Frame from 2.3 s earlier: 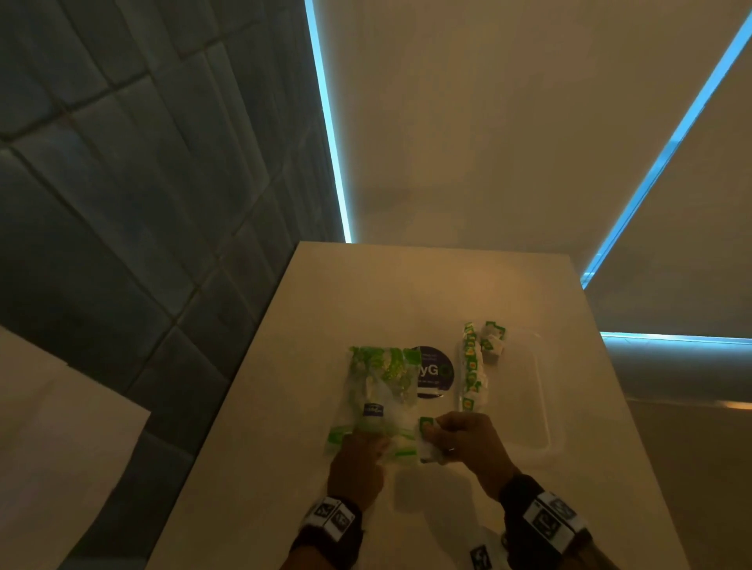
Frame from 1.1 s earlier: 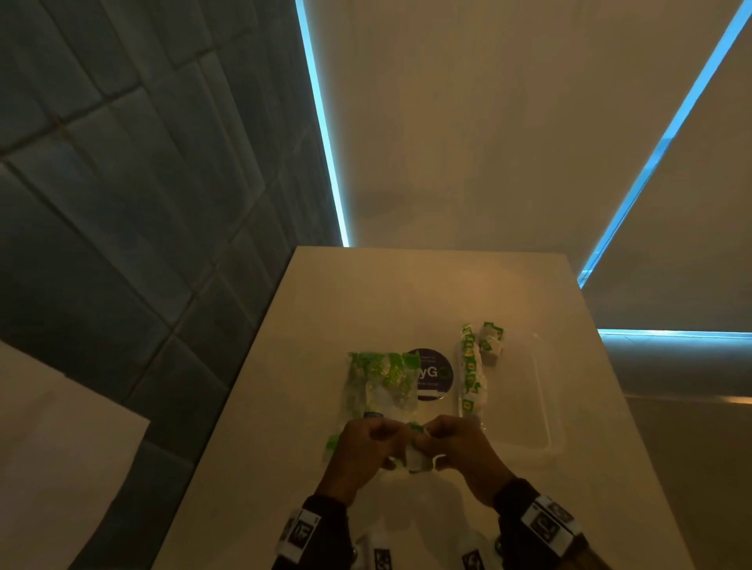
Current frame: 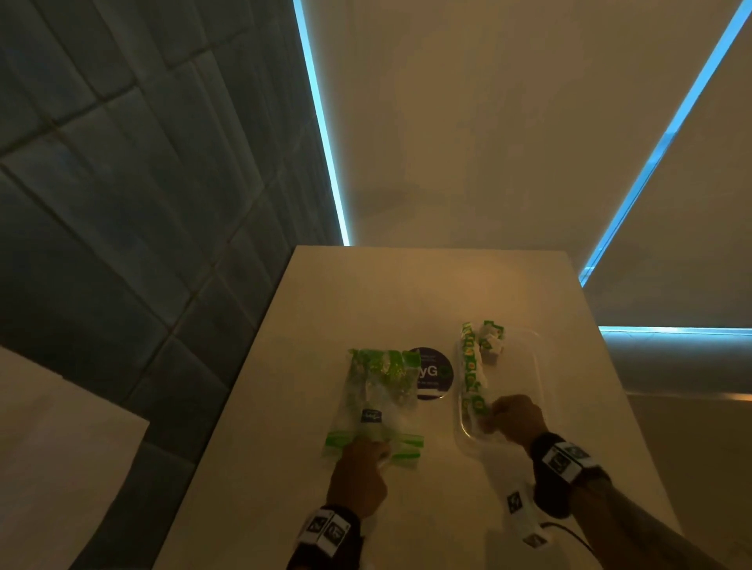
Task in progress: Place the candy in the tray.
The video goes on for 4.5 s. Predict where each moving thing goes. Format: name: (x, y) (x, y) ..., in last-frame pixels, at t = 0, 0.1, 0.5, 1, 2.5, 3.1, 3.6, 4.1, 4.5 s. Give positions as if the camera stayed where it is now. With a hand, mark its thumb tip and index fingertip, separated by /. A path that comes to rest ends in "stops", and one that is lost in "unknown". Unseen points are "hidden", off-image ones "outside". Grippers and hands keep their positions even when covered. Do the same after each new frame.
green and white wrapped candy: hidden hidden hidden (403, 465) (426, 463) (427, 470) (422, 457) (403, 454) (422, 428)
left hand: (377, 468)/(390, 444) (381, 469)/(391, 443) (396, 462)/(400, 455) (399, 469)/(399, 453) (405, 465)/(406, 435) (400, 423)/(389, 403) (390, 437)/(391, 429) (392, 426)/(387, 438) (387, 417)/(391, 411)
right hand: (482, 427)/(487, 419) (478, 428)/(484, 421) (479, 425)/(491, 410) (413, 474)/(417, 469) (423, 458)/(427, 467) (423, 460)/(423, 465) (417, 447)/(422, 457) (403, 446)/(404, 452) (423, 420)/(429, 427)

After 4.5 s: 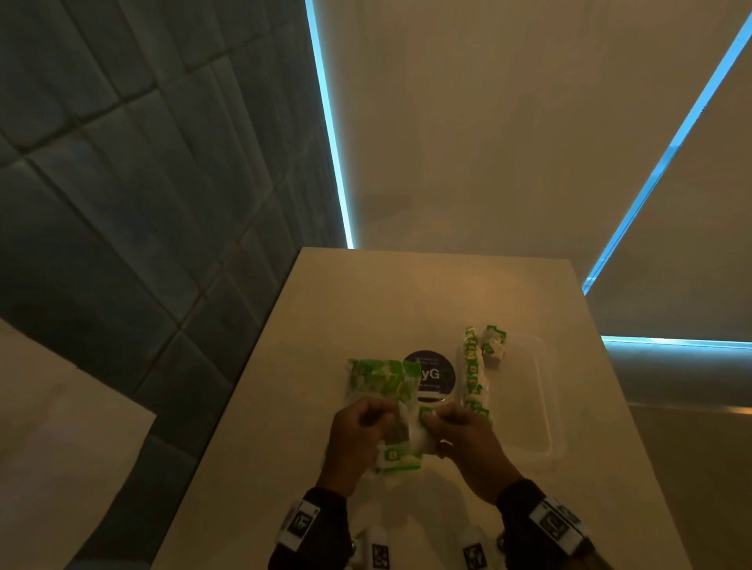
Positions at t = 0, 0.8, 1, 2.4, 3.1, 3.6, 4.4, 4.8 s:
green and white wrapped candy: (424, 428) (405, 428) (410, 428) (409, 447) (412, 423) (497, 353) (495, 363) (493, 361)
left hand: (390, 417)/(394, 410) (398, 423)/(392, 412) (389, 430)/(390, 426) (400, 432)/(399, 430) (411, 416)/(406, 412) (390, 453)/(394, 456) (371, 479)/(378, 482) (378, 449)/(379, 450)
right hand: (426, 420)/(432, 427) (404, 424)/(402, 425) (409, 421)/(409, 424) (412, 442)/(415, 445) (415, 437)/(412, 433) (493, 363)/(496, 359) (489, 372)/(508, 368) (495, 367)/(505, 360)

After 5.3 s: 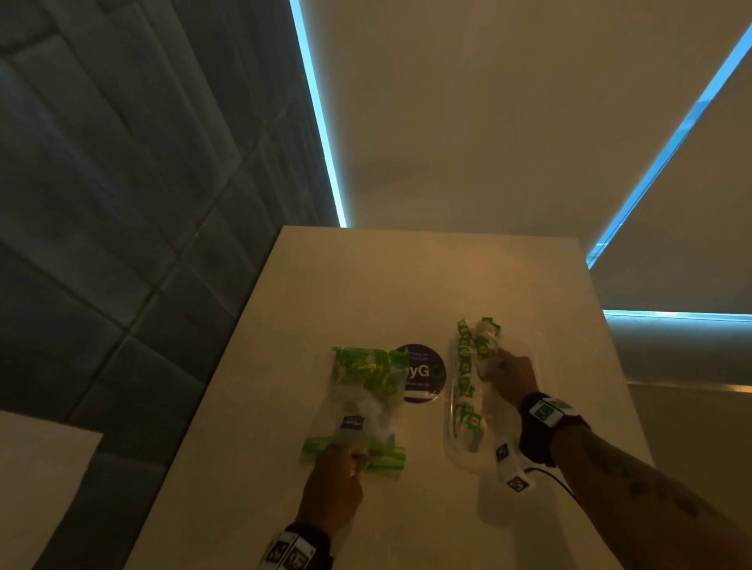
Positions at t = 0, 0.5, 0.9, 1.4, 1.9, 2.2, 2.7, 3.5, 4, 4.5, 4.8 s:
green and white wrapped candy: hidden hidden hidden (361, 465) (377, 462) (408, 463) (441, 462) (428, 483) (431, 483) (408, 466) (403, 466)
left hand: (361, 460)/(363, 452) (357, 452)/(361, 439) (360, 462)/(370, 437) (364, 466)/(368, 458) (377, 469)/(368, 456) (368, 463)/(377, 454) (407, 459)/(409, 444) (394, 442)/(387, 441) (408, 450)/(390, 463) (396, 486)/(397, 477) (393, 475)/(402, 479)
right hand: (486, 367)/(489, 360) (381, 462)/(387, 425) (415, 424)/(406, 431) (407, 444)/(399, 424) (375, 465)/(378, 464) (409, 455)/(411, 464) (443, 452)/(443, 461) (430, 475)/(431, 481) (434, 477)/(434, 483) (411, 458)/(409, 459) (407, 458)/(407, 458)

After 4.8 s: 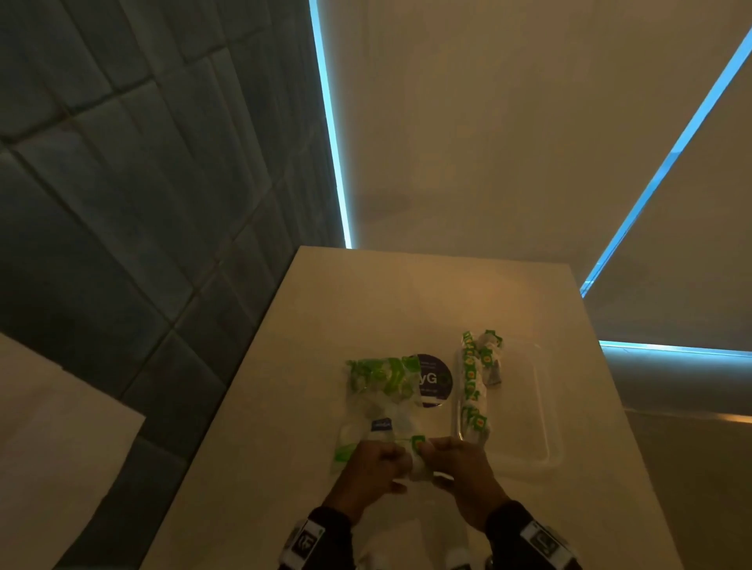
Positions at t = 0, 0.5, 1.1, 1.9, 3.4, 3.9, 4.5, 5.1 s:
green and white wrapped candy: (417, 455) (413, 465) (428, 468) (416, 477) (418, 445) (417, 433) (498, 375) (494, 385)
left hand: (408, 464)/(416, 466) (409, 458)/(405, 450) (394, 525)/(388, 481) (404, 453)/(401, 444) (415, 430)/(415, 419) (416, 422)/(415, 412) (417, 437)/(415, 437) (380, 475)/(378, 470)
right hand: (421, 448)/(420, 449) (416, 454)/(415, 456) (428, 458)/(429, 461) (414, 470)/(414, 473) (424, 432)/(421, 430) (417, 441)/(415, 440) (490, 394)/(495, 387) (491, 400)/(497, 396)

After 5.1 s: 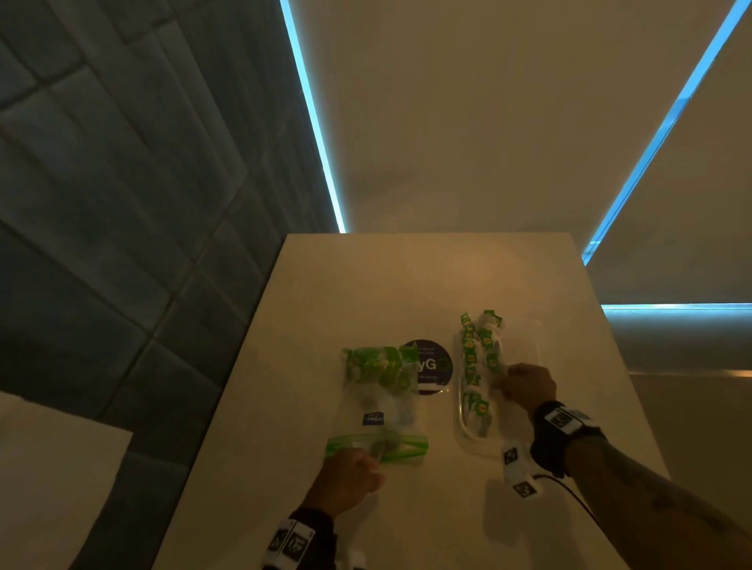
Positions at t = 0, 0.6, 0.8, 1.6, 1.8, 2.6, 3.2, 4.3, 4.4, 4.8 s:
clear and green zip bag of candy: (380, 401) (380, 401) (378, 398) (381, 390) (380, 386) (363, 406) (361, 412) stops
green and white wrapped candy: hidden hidden hidden hidden hidden hidden (392, 442) (410, 427) stops
left hand: (381, 471)/(378, 466) (382, 453)/(368, 469) (375, 442)/(376, 434) (402, 431)/(394, 421) (405, 420)/(391, 400) (406, 450)/(405, 441) (394, 439)/(399, 452) (360, 457)/(353, 427) (356, 465)/(351, 427) (377, 460)/(365, 441)
right hand: (492, 383)/(499, 379) (496, 380)/(503, 376) (474, 366)/(479, 360) (430, 428)/(413, 427) (428, 421)/(413, 421) (403, 404)/(404, 411) (397, 435)/(396, 424) (415, 423)/(416, 431) stops

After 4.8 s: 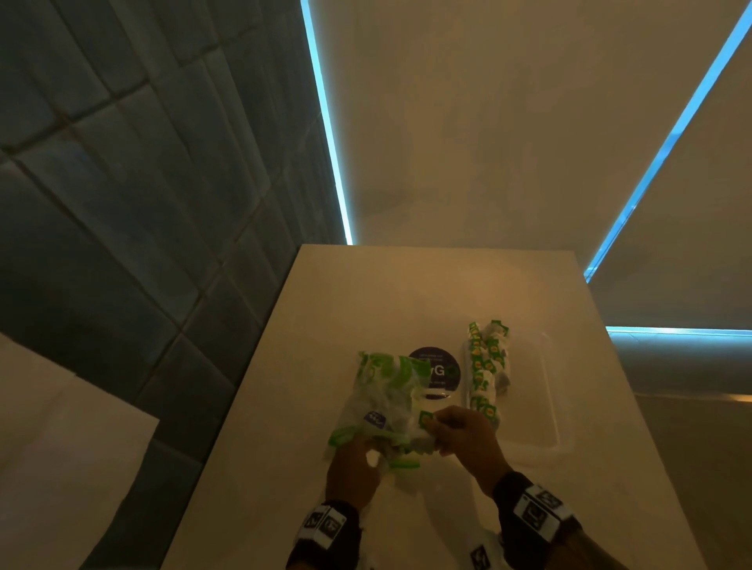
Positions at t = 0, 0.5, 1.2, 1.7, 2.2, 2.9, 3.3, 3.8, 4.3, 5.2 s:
clear and green zip bag of candy: (385, 405) (389, 389) (389, 389) (389, 389) (389, 389) (386, 409) (390, 396) stops
green and white wrapped candy: (425, 429) (405, 440) (416, 428) (416, 413) (415, 411) (427, 414) (435, 412) (444, 413) (443, 428) (438, 419)
green and white wrapped candy: hidden hidden hidden hidden hidden hidden hidden hidden (418, 437) (411, 417)
left hand: (388, 459)/(375, 441) (400, 441)/(391, 446) (408, 407)/(406, 402) (401, 395)/(398, 390) (411, 405)/(407, 398) (369, 450)/(381, 451) (404, 452)/(415, 422) (408, 445)/(409, 443) (416, 447)/(410, 442) (408, 421)/(410, 427)
right hand: (430, 424)/(430, 430) (409, 443)/(415, 445) (418, 423)/(423, 431) (422, 409)/(423, 412) (424, 402)/(421, 393) (428, 405)/(427, 410) (437, 404)/(437, 410) (447, 405)/(446, 409) (443, 421)/(442, 424) (439, 412)/(440, 418)

